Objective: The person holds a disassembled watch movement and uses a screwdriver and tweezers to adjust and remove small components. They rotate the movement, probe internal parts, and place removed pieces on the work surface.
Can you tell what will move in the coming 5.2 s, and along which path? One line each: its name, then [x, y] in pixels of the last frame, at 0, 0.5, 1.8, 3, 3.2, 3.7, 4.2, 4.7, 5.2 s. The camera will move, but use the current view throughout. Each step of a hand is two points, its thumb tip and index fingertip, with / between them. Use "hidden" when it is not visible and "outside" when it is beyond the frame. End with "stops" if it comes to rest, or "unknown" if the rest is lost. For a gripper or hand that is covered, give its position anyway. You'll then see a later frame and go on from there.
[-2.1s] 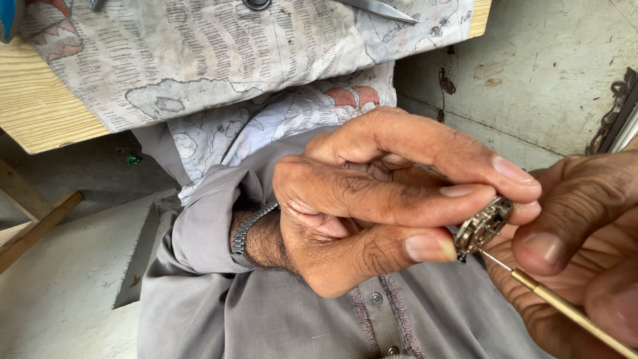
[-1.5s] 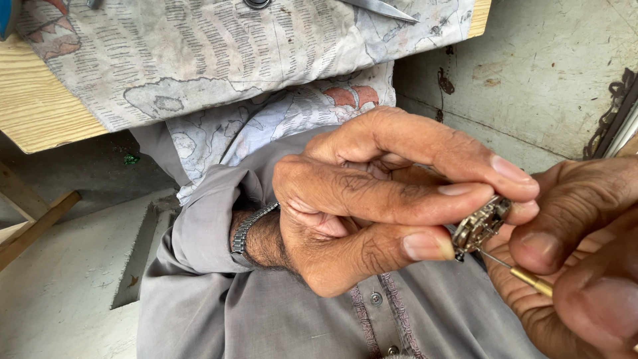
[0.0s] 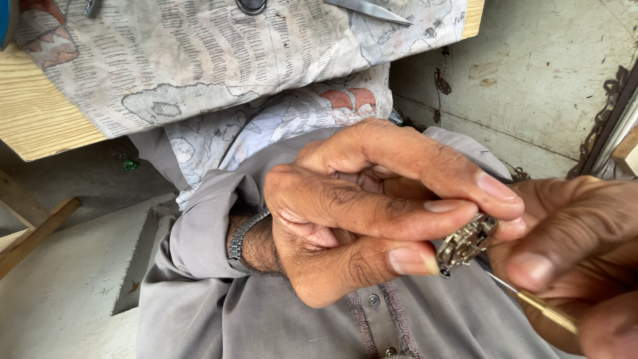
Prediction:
round metal watch movement: [467, 242] [467, 240] [483, 235] [482, 233] [483, 235] [484, 239] [483, 246] stops
brass precision screwdriver: [550, 313] [551, 293] [570, 298] [568, 293] [567, 296] [574, 293] [572, 295] [567, 295] [565, 290]
left hand: [421, 244]/[449, 217] [421, 240]/[449, 217] [440, 237]/[469, 211] [442, 235]/[471, 208] [443, 236]/[473, 209] [436, 240]/[467, 213] [441, 246]/[469, 222] [447, 246]/[473, 222] [447, 241]/[475, 220]
right hand: [540, 246]/[491, 271] [538, 248]/[486, 273] [540, 248]/[482, 271] [539, 249]/[474, 269] [542, 251]/[475, 270] [547, 252]/[477, 271] [527, 241]/[466, 251] [526, 243]/[459, 243] [524, 235]/[466, 239]

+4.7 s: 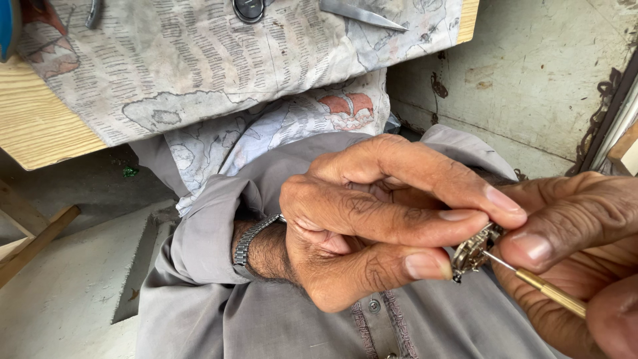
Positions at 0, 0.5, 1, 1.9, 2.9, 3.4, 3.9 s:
round metal watch movement: [476, 249] [476, 248] [474, 241] [480, 244] [418, 221] [445, 239] [443, 239]
brass precision screwdriver: [558, 295] [556, 290] [561, 290] [563, 274] hidden hidden hidden
left hand: [437, 251]/[461, 228] [437, 246]/[463, 226] [437, 246]/[463, 219] [442, 243]/[467, 223] [377, 227]/[404, 197] [398, 242]/[428, 224] [398, 243]/[425, 218]
right hand: [517, 245]/[453, 245] [515, 236]/[459, 242] [515, 236]/[468, 242] [505, 231]/[481, 241] [389, 18]/[402, 14] [385, 46]/[397, 25] [533, 244]/[589, 229]

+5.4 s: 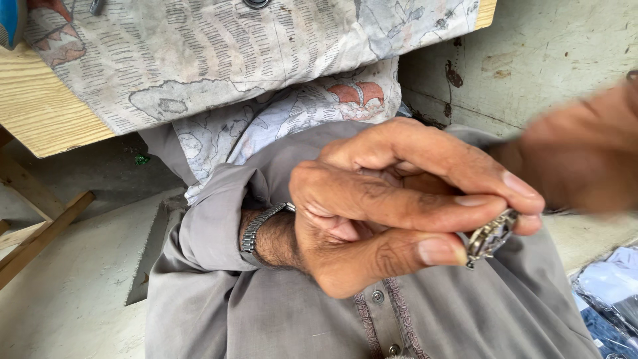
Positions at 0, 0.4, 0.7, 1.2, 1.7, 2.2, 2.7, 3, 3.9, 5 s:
round metal watch movement: [490, 235] [505, 239] [500, 238] [467, 233] [472, 227] [476, 225] [471, 224] [468, 218] [502, 242] [478, 236]
steel tweezers: hidden hidden hidden hidden [542, 275] [540, 268] [536, 263] [560, 270] hidden [562, 271]
left hand: [448, 239]/[477, 212] [466, 242]/[495, 216] [458, 243]/[490, 215] [424, 233]/[455, 204] [419, 232]/[450, 200] [420, 231]/[452, 198] [416, 229]/[447, 195] [418, 225]/[451, 194] [460, 246]/[493, 219] [439, 234]/[469, 218]

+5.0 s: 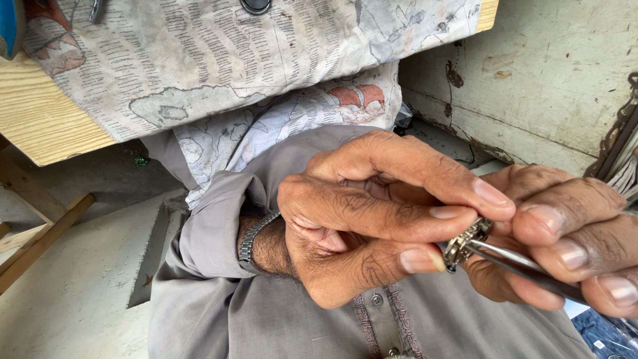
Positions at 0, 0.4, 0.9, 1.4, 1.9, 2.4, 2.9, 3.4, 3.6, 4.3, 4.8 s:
round metal watch movement: [467, 243] [468, 245] [484, 246] [471, 236] [464, 237] [449, 269] [441, 263] [443, 265] [444, 265] [462, 258] [434, 242]
steel tweezers: [546, 278] [563, 280] [388, 11] [438, 12] [504, 14] [545, 316] [495, 271] [487, 269] [488, 268] [580, 288] [573, 186]
left hand: [429, 241]/[457, 227] [429, 243]/[456, 224] [454, 248]/[485, 220] [423, 237]/[456, 205] [410, 251]/[454, 212] [422, 304]/[446, 242] [416, 287]/[444, 234] [419, 283]/[442, 234] [418, 283]/[442, 233] [414, 272]/[473, 222] [384, 253]/[446, 206]
right hand: [537, 308]/[595, 281] [540, 254]/[578, 227] outside/[340, 10] outside/[349, 18] [452, 30]/outside [516, 263]/[548, 258] [520, 267]/[544, 277] [482, 241]/[517, 296] [478, 242]/[508, 296] [571, 266]/[622, 263] [602, 190]/[609, 158]

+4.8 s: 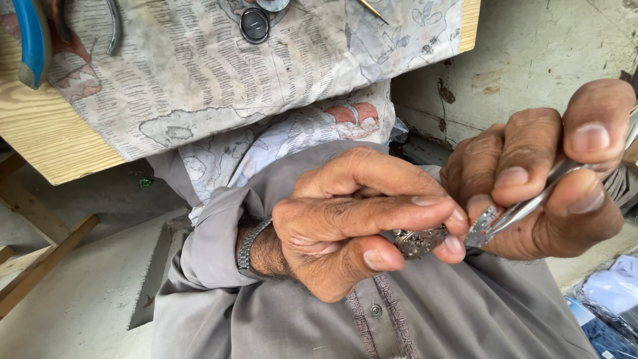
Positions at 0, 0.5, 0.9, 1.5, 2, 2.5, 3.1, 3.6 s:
round metal watch movement: [419, 240] [411, 242] [405, 217] [460, 228] [453, 235] [427, 248] [429, 251] [429, 256]
steel tweezers: [548, 187] [539, 186] [535, 160] hidden hidden [574, 276] [532, 275] [530, 275]
small silver watch bridge plate: [480, 227] [475, 227] [476, 191] hidden hidden hidden hidden hidden
left hand: [374, 252]/[428, 207] [372, 248]/[422, 204] [367, 233]/[411, 176] [445, 236]/[464, 205] [431, 245]/[456, 210] [392, 266]/[424, 218] [395, 264]/[424, 221] [399, 264]/[422, 221]
right hand: [575, 190]/[576, 161] [588, 180]/[586, 147] [614, 154]/[592, 122] [476, 27]/[484, 28] [361, 16]/[379, 18] [512, 255]/[578, 215] [545, 302]/[568, 264] [512, 299]/[546, 254]

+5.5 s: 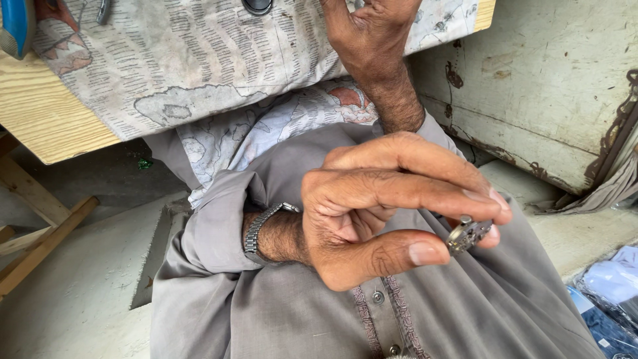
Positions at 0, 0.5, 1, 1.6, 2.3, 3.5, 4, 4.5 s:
round metal watch movement: [469, 234] [458, 252] [445, 242] [446, 251] [451, 254] [487, 247] [475, 239] [471, 240]
steel tweezers: hidden [557, 15] [511, 287] [497, 281] [513, 292] hidden hidden hidden
left hand: [442, 241]/[477, 202] [421, 257]/[461, 205] [411, 255]/[437, 198] [414, 265]/[430, 210] [415, 264]/[436, 212] [463, 257]/[490, 212] [442, 247]/[473, 204] [447, 248]/[475, 206]

